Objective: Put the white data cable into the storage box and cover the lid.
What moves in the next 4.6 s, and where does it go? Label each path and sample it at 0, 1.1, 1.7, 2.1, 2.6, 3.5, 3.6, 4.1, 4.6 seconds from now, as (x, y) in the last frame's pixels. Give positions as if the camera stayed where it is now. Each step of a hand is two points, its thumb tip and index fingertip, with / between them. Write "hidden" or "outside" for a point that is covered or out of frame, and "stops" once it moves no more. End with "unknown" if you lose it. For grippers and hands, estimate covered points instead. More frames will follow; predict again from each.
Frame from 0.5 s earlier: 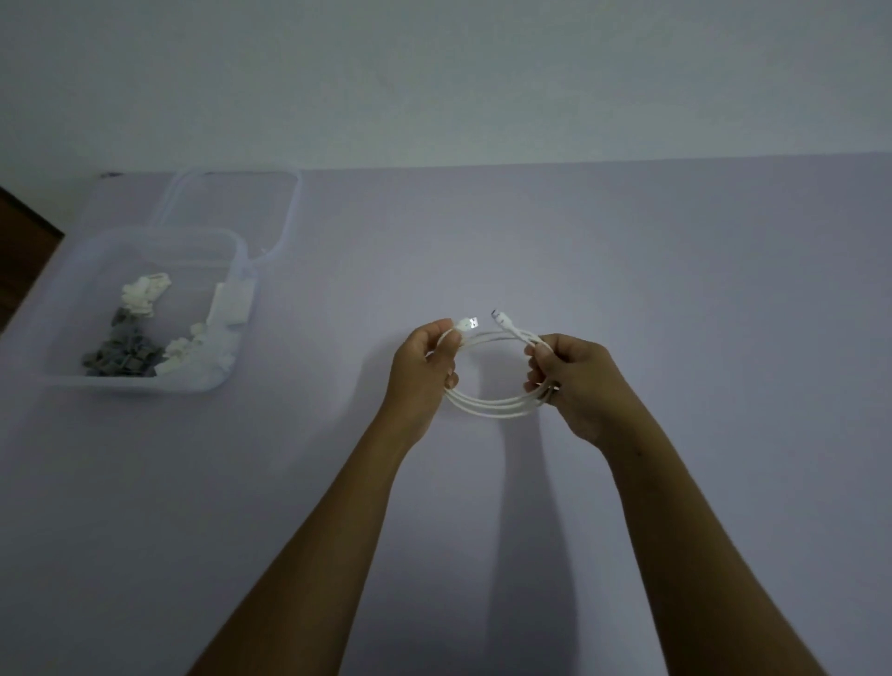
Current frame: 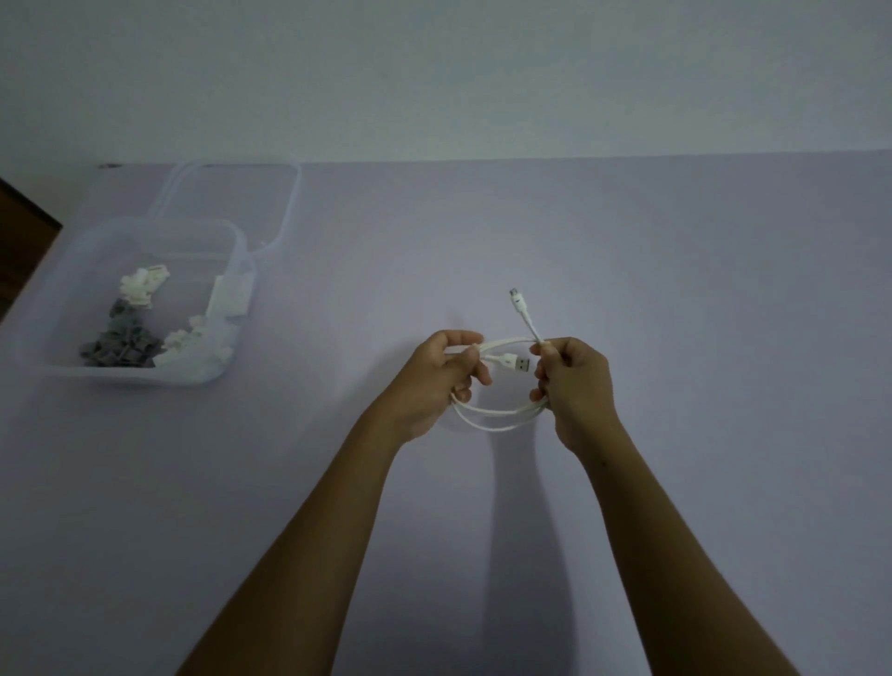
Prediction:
coiled white data cable: (495, 382) (483, 377) (417, 364) (320, 336) (157, 261) (193, 297) stops
left hand: (473, 346)/(482, 342) (471, 321)/(468, 327) (379, 305)/(396, 319) (273, 307)/(292, 286) (104, 240)/(105, 239) (153, 280)/(159, 276) (150, 282)/(156, 281) (63, 181)/(76, 188) (155, 219)/(156, 219)
right hand: (552, 352)/(529, 355) (529, 350)/(507, 348) (464, 332)/(443, 327) (359, 300)/(335, 295) (180, 214)/(181, 225) (217, 256)/(211, 266) (219, 257)/(200, 263) (205, 167)/(217, 184) (291, 223)/(280, 223)

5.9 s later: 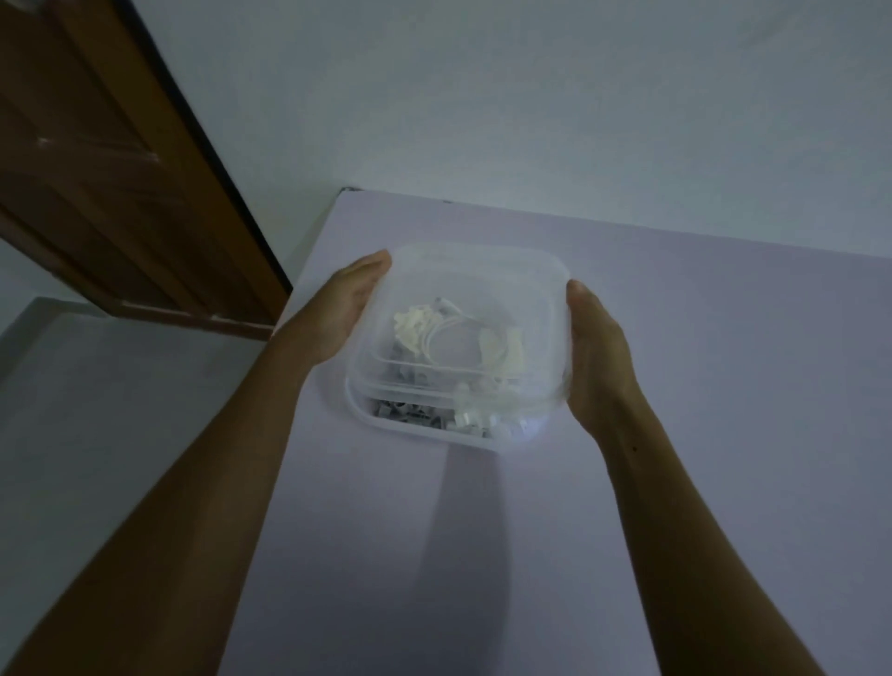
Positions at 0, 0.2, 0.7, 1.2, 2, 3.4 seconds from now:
coiled white data cable: (461, 343) (461, 343) (461, 343) (461, 343) (461, 343) (488, 270)
clear plastic lid: (467, 321) (456, 339) (459, 345) (457, 344) (455, 351) (489, 267)
clear plastic storage box with clips: (454, 362) (454, 362) (454, 362) (454, 362) (454, 362) (487, 282)
left hand: (380, 258)/(387, 255) (394, 295)/(380, 263) (392, 319)/(377, 273) (389, 310)/(377, 270) (397, 305)/(394, 264) (412, 259)/(418, 249)
right hand: (565, 280)/(551, 284) (521, 338)/(558, 310) (507, 354)/(557, 316) (520, 344)/(560, 309) (509, 328)/(549, 292) (567, 275)/(548, 285)

